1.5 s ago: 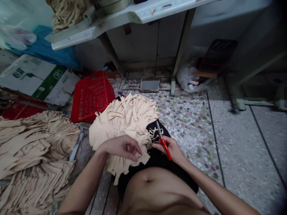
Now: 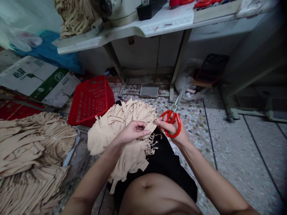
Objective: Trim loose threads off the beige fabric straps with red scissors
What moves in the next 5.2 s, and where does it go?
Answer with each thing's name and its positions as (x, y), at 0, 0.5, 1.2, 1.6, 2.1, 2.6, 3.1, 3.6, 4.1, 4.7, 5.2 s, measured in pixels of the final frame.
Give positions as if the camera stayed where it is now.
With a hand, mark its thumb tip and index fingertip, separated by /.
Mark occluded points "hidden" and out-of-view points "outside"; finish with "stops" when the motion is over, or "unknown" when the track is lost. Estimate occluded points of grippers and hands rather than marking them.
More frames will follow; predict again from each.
red-handled scissors: (172, 117) (164, 151) (165, 150) (167, 152) (167, 153) (168, 154) (171, 156) (164, 143) (164, 146) (163, 152) (161, 149)
bundle of beige fabric straps: (124, 134) (125, 133) (126, 132) (127, 133) (128, 133) (129, 132) (130, 133) (127, 134) stops
left hand: (152, 133)/(148, 131) (150, 130)/(149, 131) (155, 137)/(150, 138) (157, 140)/(153, 141) (158, 139)/(154, 141) (160, 141)/(154, 143) (160, 147)/(153, 151) (135, 128)/(134, 128) (138, 125)/(135, 123) (149, 132)/(144, 135) (151, 134)/(148, 136)
right hand: (156, 122)/(164, 123) (159, 151)/(161, 157) (156, 152)/(166, 156) (160, 153)/(165, 157) (159, 155)/(167, 158) (161, 156)/(165, 158) (161, 159)/(171, 162) (154, 147)/(162, 150) (154, 151)/(163, 153) (155, 151)/(159, 153) (153, 150)/(160, 152)

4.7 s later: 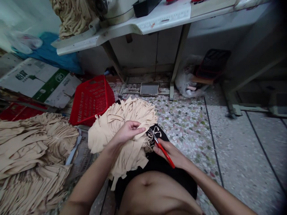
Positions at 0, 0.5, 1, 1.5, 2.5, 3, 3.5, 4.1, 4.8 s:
red-handled scissors: (161, 149) (159, 146) (160, 147) (161, 149) (162, 153) (165, 151) (162, 145) (149, 125) (156, 106)
bundle of beige fabric straps: (123, 133) (124, 133) (125, 132) (126, 132) (127, 131) (126, 132) (125, 133) (124, 132) (117, 133)
left hand: (147, 130)/(143, 132) (149, 132)/(146, 133) (150, 132)/(147, 134) (153, 137)/(149, 137) (155, 141)/(151, 142) (144, 159)/(143, 160) (139, 125)/(138, 123) (137, 135)/(136, 129) (137, 125)/(138, 122)
right hand: (153, 149)/(158, 151) (151, 147)/(158, 149) (152, 150)/(160, 153) (154, 149)/(159, 153) (154, 153)/(160, 156) (155, 154)/(164, 158) (152, 147)/(160, 150) (139, 129)/(146, 130) (144, 109)/(151, 112)

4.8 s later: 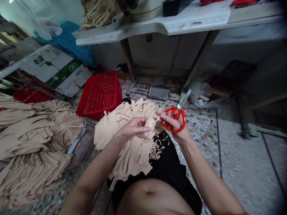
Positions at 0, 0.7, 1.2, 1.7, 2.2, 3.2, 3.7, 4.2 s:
red-handled scissors: (176, 114) (177, 159) (177, 160) (179, 162) (173, 160) (170, 137) (176, 118) (172, 146)
bundle of beige fabric straps: (129, 135) (138, 136) (138, 136) (139, 135) (139, 135) (135, 134) stops
left hand: (152, 131)/(151, 127) (162, 139)/(157, 141) unknown
right hand: (163, 116)/(168, 119) (170, 160)/(172, 163) (167, 162)/(178, 164) (171, 166)/(178, 166) (165, 164)/(176, 164) (160, 138)/(164, 141) (161, 122)/(166, 121) (164, 148)/(171, 152)

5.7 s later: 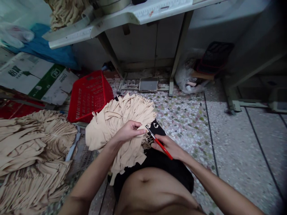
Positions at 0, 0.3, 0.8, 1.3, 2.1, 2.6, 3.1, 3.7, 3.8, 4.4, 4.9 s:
red-handled scissors: (159, 143) (157, 143) (162, 133) (159, 127) (164, 144) (159, 143) (162, 147) (164, 146) (165, 142) (160, 110) (168, 113)
left hand: (148, 133)/(145, 134) (149, 135)/(147, 136) (133, 134)/(132, 135) (140, 132)/(138, 130) (145, 126)/(144, 126) (147, 130)/(145, 132) (150, 135)/(148, 136) (138, 154)/(140, 154) (133, 160)/(137, 157) (130, 155)/(135, 154) (145, 130)/(144, 129)
right hand: (151, 145)/(159, 147) (148, 146)/(156, 148) (152, 136)/(159, 138) (150, 128)/(155, 132) (156, 145)/(162, 148) (152, 146)/(160, 147) (155, 150)/(163, 152) (155, 150)/(164, 152) (155, 144)/(163, 147) (150, 111)/(155, 113) (157, 122)/(162, 120)

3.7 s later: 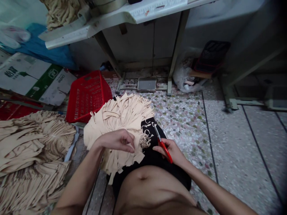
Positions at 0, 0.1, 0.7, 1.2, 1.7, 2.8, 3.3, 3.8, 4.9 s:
red-handled scissors: (162, 145) (162, 140) (157, 109) (165, 112) (159, 141) (159, 143) (159, 143) (162, 144) (157, 143)
left hand: (136, 153)/(137, 153) (130, 158)/(134, 155) (127, 153)/(133, 152) (143, 128)/(142, 128) (141, 129)/(140, 129) (148, 129)/(147, 130) (151, 132)/(149, 132) (149, 137)/(147, 139) (138, 125)/(135, 121)
right hand: (153, 148)/(162, 150) (153, 143)/(161, 145) (148, 110)/(153, 112) (154, 120)/(160, 119) (154, 141)/(157, 147) (152, 146)/(161, 148) (151, 144)/(157, 147) (154, 145)/(161, 150) (152, 142)/(156, 150)

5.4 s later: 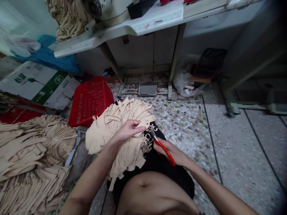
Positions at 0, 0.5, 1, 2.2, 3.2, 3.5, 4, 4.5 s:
red-handled scissors: (161, 146) (158, 144) (161, 148) (160, 149) (163, 140) (159, 140) (147, 120) (154, 110)
bundle of beige fabric straps: (121, 133) (121, 133) (121, 132) (122, 132) (122, 133) (121, 133) (118, 135) (113, 133)
left hand: (147, 130)/(143, 131) (147, 132)/(144, 134) (151, 137)/(148, 138) (152, 139)/(150, 140) (134, 127)/(133, 126) (132, 127)/(132, 128) (133, 133)/(133, 132) (137, 127)/(138, 124)
right hand: (154, 146)/(158, 150) (151, 146)/(159, 149) (154, 150)/(159, 153) (154, 150)/(158, 154) (155, 139)/(162, 147) (151, 141)/(158, 147) (138, 124)/(143, 126) (139, 114)/(148, 114)

